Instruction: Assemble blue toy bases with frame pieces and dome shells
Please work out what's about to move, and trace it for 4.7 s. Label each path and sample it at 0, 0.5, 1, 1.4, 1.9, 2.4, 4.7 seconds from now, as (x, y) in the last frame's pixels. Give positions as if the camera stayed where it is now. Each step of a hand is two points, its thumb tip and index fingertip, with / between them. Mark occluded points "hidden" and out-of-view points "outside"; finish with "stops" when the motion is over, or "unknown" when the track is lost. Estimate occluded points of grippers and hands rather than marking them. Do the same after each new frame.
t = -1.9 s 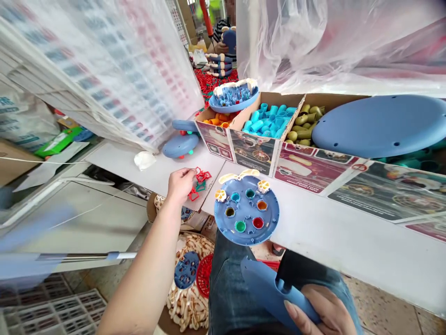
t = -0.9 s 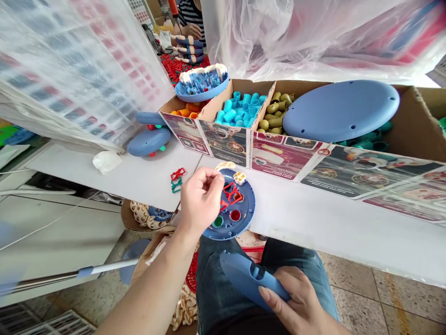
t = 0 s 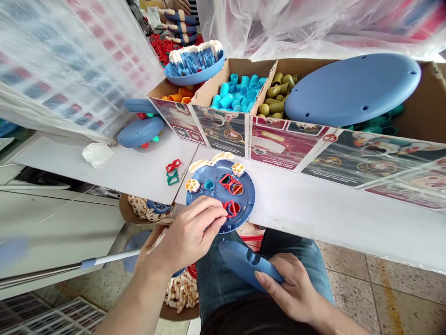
blue toy base with colored pegs and cream ears: (221, 194) (221, 194) (221, 194) (221, 194) (221, 194) (221, 194) (262, 227)
blue dome shell: (249, 263) (247, 265) (245, 267) (246, 265) (245, 264) (244, 264) (260, 228)
red plastic frame piece: (231, 184) (231, 184) (240, 189) (242, 187) (240, 193) (240, 193) hidden
red plastic frame piece: (229, 209) (224, 220) (224, 220) (224, 220) (224, 220) (224, 220) hidden
green plastic frame piece: (173, 177) (173, 177) (173, 177) (173, 177) (172, 174) (195, 190) hidden
left hand: (219, 218)/(227, 216) (232, 200)/(230, 186) (239, 194)/(241, 179) (249, 191)/(241, 183) (192, 170)/(181, 166) (192, 195)/(190, 188) (196, 226)/(188, 192)
right hand: (259, 273)/(277, 289) (256, 274)/(274, 292) (254, 276)/(271, 293) (253, 275)/(272, 290) (255, 276)/(269, 290) (253, 274)/(271, 290) (347, 293)/(306, 234)

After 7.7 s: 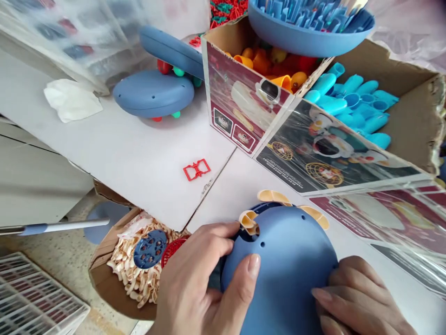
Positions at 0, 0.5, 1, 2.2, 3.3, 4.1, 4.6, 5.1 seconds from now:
blue dome shell: (284, 274) (283, 270) (281, 266) hidden hidden hidden hidden hidden

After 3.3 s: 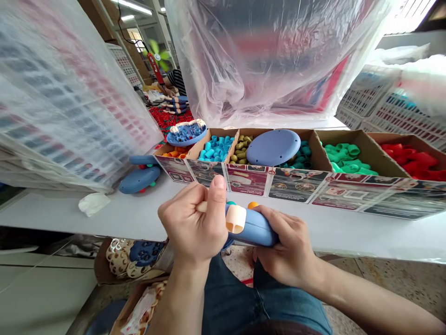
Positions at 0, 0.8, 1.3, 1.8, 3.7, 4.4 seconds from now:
blue toy base with colored pegs and cream ears: (240, 218) (221, 214) (206, 216) (219, 177) hidden (259, 227)
blue dome shell: (249, 234) (222, 235) (207, 241) (224, 194) hidden hidden
left hand: (218, 180)/(223, 208) (135, 196)/(193, 201) unknown
right hand: (269, 244)/(251, 213) (278, 233)/(259, 214) (263, 239)/(255, 209) (263, 217)/(246, 185) unknown

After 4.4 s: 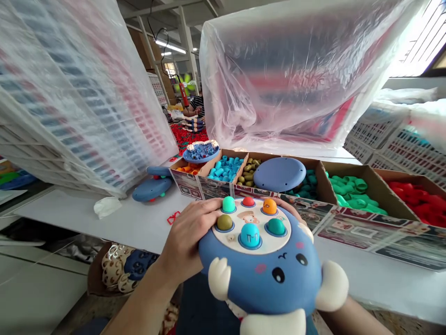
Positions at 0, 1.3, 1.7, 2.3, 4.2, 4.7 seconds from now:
blue toy base with colored pegs and cream ears: (261, 253) (168, 165) hidden hidden hidden hidden
blue dome shell: (279, 174) (279, 174) (279, 174) (279, 173) hidden (304, 320)
blue toy base with colored pegs and cream ears: (201, 152) (201, 152) (201, 152) (201, 152) (200, 152) (192, 210)
left hand: (217, 228)/(229, 218) (158, 158)/(157, 162) (176, 151)/(176, 157) (273, 169)/(260, 165) (189, 146)/(188, 150) (170, 231)/(166, 228)

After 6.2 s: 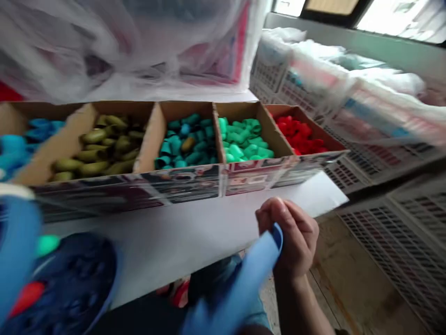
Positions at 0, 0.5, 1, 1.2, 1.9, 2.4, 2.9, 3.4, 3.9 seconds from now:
blue dome shell: (240, 284) (241, 269) (241, 259) (241, 255) outside outside hidden outside outside
blue toy base with colored pegs and cream ears: hidden outside (11, 326) (20, 320) (25, 314) stops

